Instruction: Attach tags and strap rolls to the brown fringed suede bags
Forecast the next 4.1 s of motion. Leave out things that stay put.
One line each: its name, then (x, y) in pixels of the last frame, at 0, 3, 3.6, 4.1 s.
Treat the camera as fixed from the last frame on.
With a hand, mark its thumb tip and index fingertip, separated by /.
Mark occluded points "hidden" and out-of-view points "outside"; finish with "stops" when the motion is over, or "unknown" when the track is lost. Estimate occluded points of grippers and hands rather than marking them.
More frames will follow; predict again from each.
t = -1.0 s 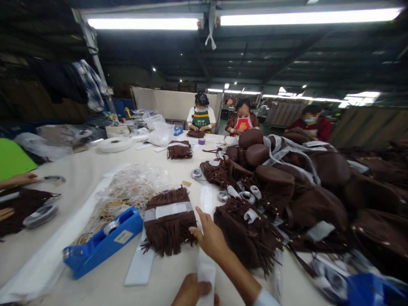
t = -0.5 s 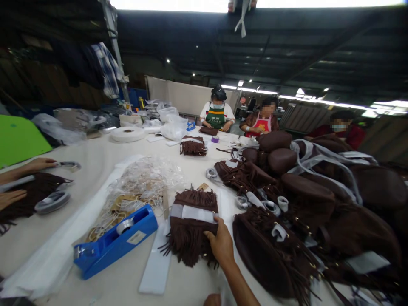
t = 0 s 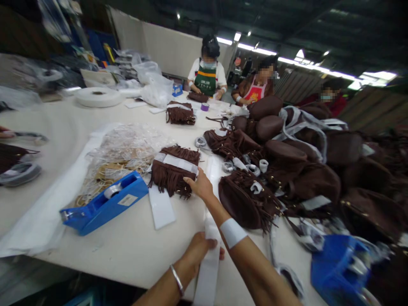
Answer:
stack of long white plastic strips: (211, 229) (209, 197) stops
right hand: (191, 181)/(199, 172) (206, 204)/(204, 196) (203, 209)/(204, 197) (250, 196)/(242, 188)

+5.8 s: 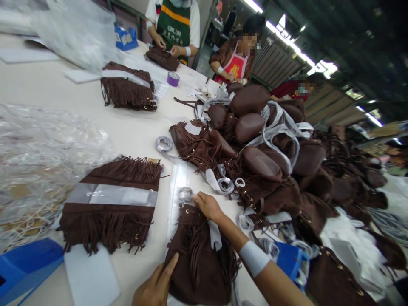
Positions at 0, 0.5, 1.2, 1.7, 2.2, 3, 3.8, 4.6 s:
plastic-wrapped strap roll: (186, 196) (183, 207) stops
brown paper tag with string: hidden hidden outside outside outside (153, 231) (191, 241) (211, 226)
left hand: (163, 278)/(176, 256) (164, 264)/(168, 247) (119, 265)/(126, 245) unknown
right hand: (194, 198)/(196, 205) (187, 229)/(190, 225) (5, 235)/outside outside outside (175, 216)/(168, 216) (195, 231)/(188, 230) (218, 223)/(214, 226)

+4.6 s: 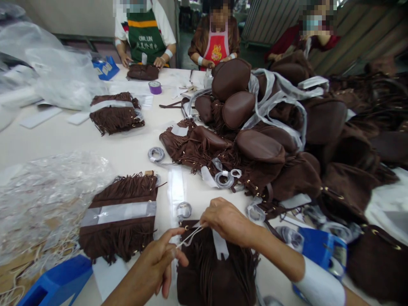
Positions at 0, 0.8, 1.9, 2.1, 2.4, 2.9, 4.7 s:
plastic-wrapped strap roll: (184, 211) (184, 211) (170, 214) (170, 215) (169, 218) (169, 217) (171, 210)
brown paper tag with string: (199, 228) (216, 211) (212, 205) (212, 205) (208, 201) (206, 202) (188, 200)
left hand: (181, 242)/(183, 232) (200, 230)/(195, 241) (172, 208)/(169, 210) (171, 207)/(169, 210) stops
right hand: (205, 224)/(203, 227) (200, 232)/(194, 232) (194, 217)/(191, 218) (189, 218)/(187, 218) (188, 215)/(185, 217) (186, 217)/(187, 219) (189, 214)/(188, 219)

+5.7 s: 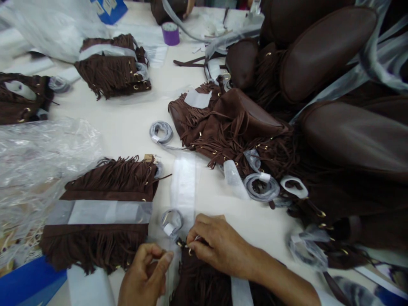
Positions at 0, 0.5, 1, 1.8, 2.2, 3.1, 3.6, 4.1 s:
plastic-wrapped strap roll: (171, 223) (176, 220) (172, 224) (168, 229) (165, 232) (168, 230) (165, 230) (160, 237)
left hand: (175, 249)/(165, 255) (179, 227)/(175, 236) (177, 229)/(172, 238) (172, 239)/(168, 239) (169, 237)/(165, 234) (172, 236)/(166, 235) (172, 238)/(166, 238) (170, 245)/(163, 241)
right hand: (192, 247)/(190, 247) (191, 238)/(188, 238) (189, 239)/(186, 240) (191, 243)/(186, 245) (188, 240)/(186, 242) (187, 238)/(185, 239) (180, 238)/(183, 239) (188, 240)/(185, 241)

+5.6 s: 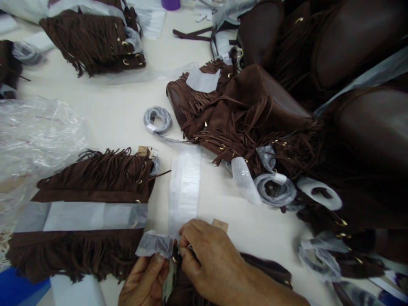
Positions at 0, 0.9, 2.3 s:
plastic-wrapped strap roll: (156, 246) (169, 230) (181, 228)
left hand: (165, 257)/(156, 253) (168, 246)/(166, 242) (172, 252)/(180, 253)
right hand: (186, 249)/(183, 251) (183, 264)/(177, 258) (192, 250)/(193, 251)

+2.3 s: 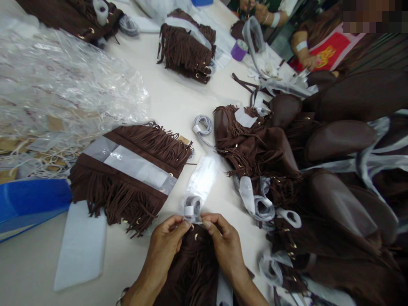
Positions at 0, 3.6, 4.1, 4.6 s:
brown paper tag with string: hidden (200, 237) (201, 243) outside
right hand: (206, 222)/(203, 225) (203, 250)/(202, 253) (204, 256)/(204, 254) outside

